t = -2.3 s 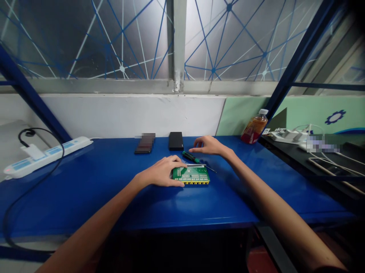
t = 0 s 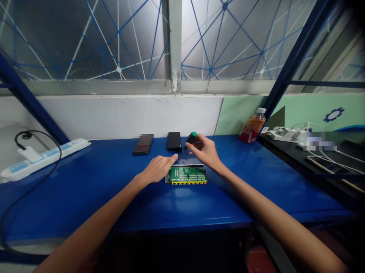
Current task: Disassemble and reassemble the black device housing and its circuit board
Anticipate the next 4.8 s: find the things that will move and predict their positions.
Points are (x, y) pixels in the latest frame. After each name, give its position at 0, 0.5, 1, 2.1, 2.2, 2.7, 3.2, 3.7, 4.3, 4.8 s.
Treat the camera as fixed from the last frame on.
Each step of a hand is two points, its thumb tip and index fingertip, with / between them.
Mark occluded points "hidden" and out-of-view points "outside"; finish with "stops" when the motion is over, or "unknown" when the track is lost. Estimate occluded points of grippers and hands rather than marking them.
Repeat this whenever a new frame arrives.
green and black screwdriver: (190, 141) (189, 143) (190, 142) (192, 138) (192, 138) (184, 136) (177, 140) (178, 142) stops
right hand: (187, 144)/(189, 142) (186, 146)/(188, 145) (186, 146)/(189, 145) (189, 141)/(191, 140) (189, 141)/(191, 140) (181, 140)/(184, 138) (174, 145)/(177, 142) (176, 147)/(178, 145) stops

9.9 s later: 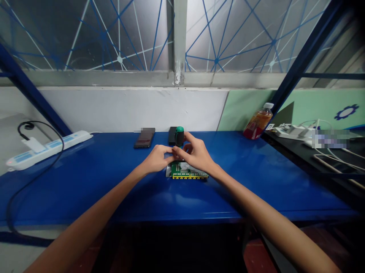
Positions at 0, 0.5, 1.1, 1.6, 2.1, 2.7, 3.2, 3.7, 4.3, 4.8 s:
green and black screwdriver: (179, 138) (180, 138) (178, 137) (179, 139) (178, 138) (189, 134) (186, 137) (187, 137) (191, 132) (195, 129)
small black screw: hidden hidden hidden hidden hidden hidden hidden hidden (177, 152) (184, 154)
left hand: (178, 157)/(181, 158) (179, 157)/(180, 157) (177, 156)/(182, 157) (179, 157)/(179, 158) (178, 156)/(181, 159) (173, 152)/(181, 150) (175, 158)/(181, 155) (174, 154)/(179, 152) (177, 154)/(178, 150) (182, 156)/(185, 151)
right hand: (176, 149)/(177, 141) (175, 150)/(179, 144) (178, 149)/(177, 139) (174, 149)/(181, 149) (175, 150)/(180, 148) (181, 141)/(186, 142) (179, 143)/(184, 143) (180, 143)/(185, 143) (182, 139)/(186, 140) (186, 137)/(191, 139)

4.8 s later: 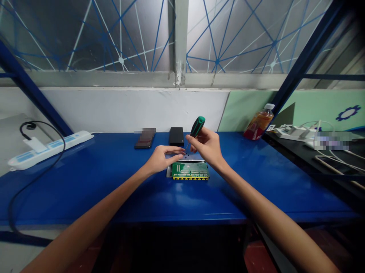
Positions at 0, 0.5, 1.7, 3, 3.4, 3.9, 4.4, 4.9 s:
green and black screwdriver: (196, 130) (190, 139) (193, 142) (193, 143) (192, 143) (195, 143) stops
left hand: (183, 157)/(185, 152) (189, 163)/(191, 162) (191, 167)/(193, 167) stops
right hand: (187, 137)/(192, 140) (185, 147)/(189, 149) (185, 148)/(197, 156) (185, 154)/(187, 141) (185, 151)/(184, 139) (184, 151)/(187, 134) (187, 146)/(186, 134) (186, 148)/(186, 134)

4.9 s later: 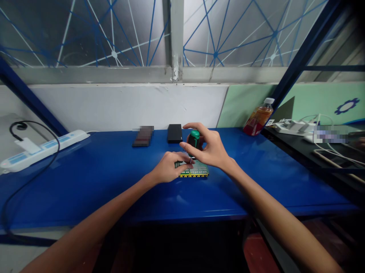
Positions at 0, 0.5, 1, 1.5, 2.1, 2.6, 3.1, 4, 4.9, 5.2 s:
green and black screwdriver: (194, 140) (194, 140) (193, 139) (192, 139) (190, 139) (192, 140) (191, 139) (190, 140) (195, 133) (205, 124)
left hand: (192, 166)/(194, 166) (192, 165)/(195, 166) (191, 164)/(193, 164) (191, 165)/(194, 165) (191, 165)/(194, 164) (192, 166)/(194, 164) (191, 165)/(193, 164) (191, 165)/(193, 164) (189, 182)/(190, 152) (187, 179)/(189, 145)
right hand: (184, 145)/(184, 131) (185, 144)/(184, 129) (184, 143)/(185, 130) (184, 144)/(184, 130) (184, 145)/(184, 131) (184, 144)/(184, 130) (184, 144)/(184, 131) (184, 145)/(182, 131) (187, 138)/(190, 120) (196, 128)/(206, 109)

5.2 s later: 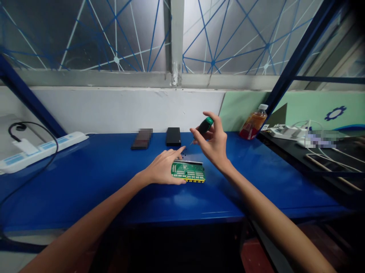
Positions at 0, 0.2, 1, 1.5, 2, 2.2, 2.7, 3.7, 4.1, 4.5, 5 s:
green and black screwdriver: (202, 128) (204, 126) (190, 138) (189, 139) (201, 130) (201, 130) (200, 131) (203, 129) (203, 129) (200, 133) (198, 135)
green circuit board on metal tray: (188, 171) (183, 174) (178, 176) (178, 176) (180, 169) stops
left hand: (185, 181)/(187, 147) (180, 184)/(185, 145) (173, 190)/(181, 148) (173, 189)/(180, 148) (178, 181)/(180, 144) (182, 164)/(181, 147) (179, 156)/(179, 157) (179, 153)/(180, 156) (182, 155)/(185, 155) (186, 156)/(190, 153) (190, 158)/(193, 157)
right hand: (194, 131)/(204, 114) (196, 129)/(206, 113) (183, 141)/(187, 130) (182, 143)/(186, 132) (193, 131)/(199, 121) (194, 130)/(201, 121) (193, 132)/(199, 121) (197, 129)/(204, 118) (196, 129)/(204, 117) (194, 135)/(196, 124) (193, 138)/(193, 126)

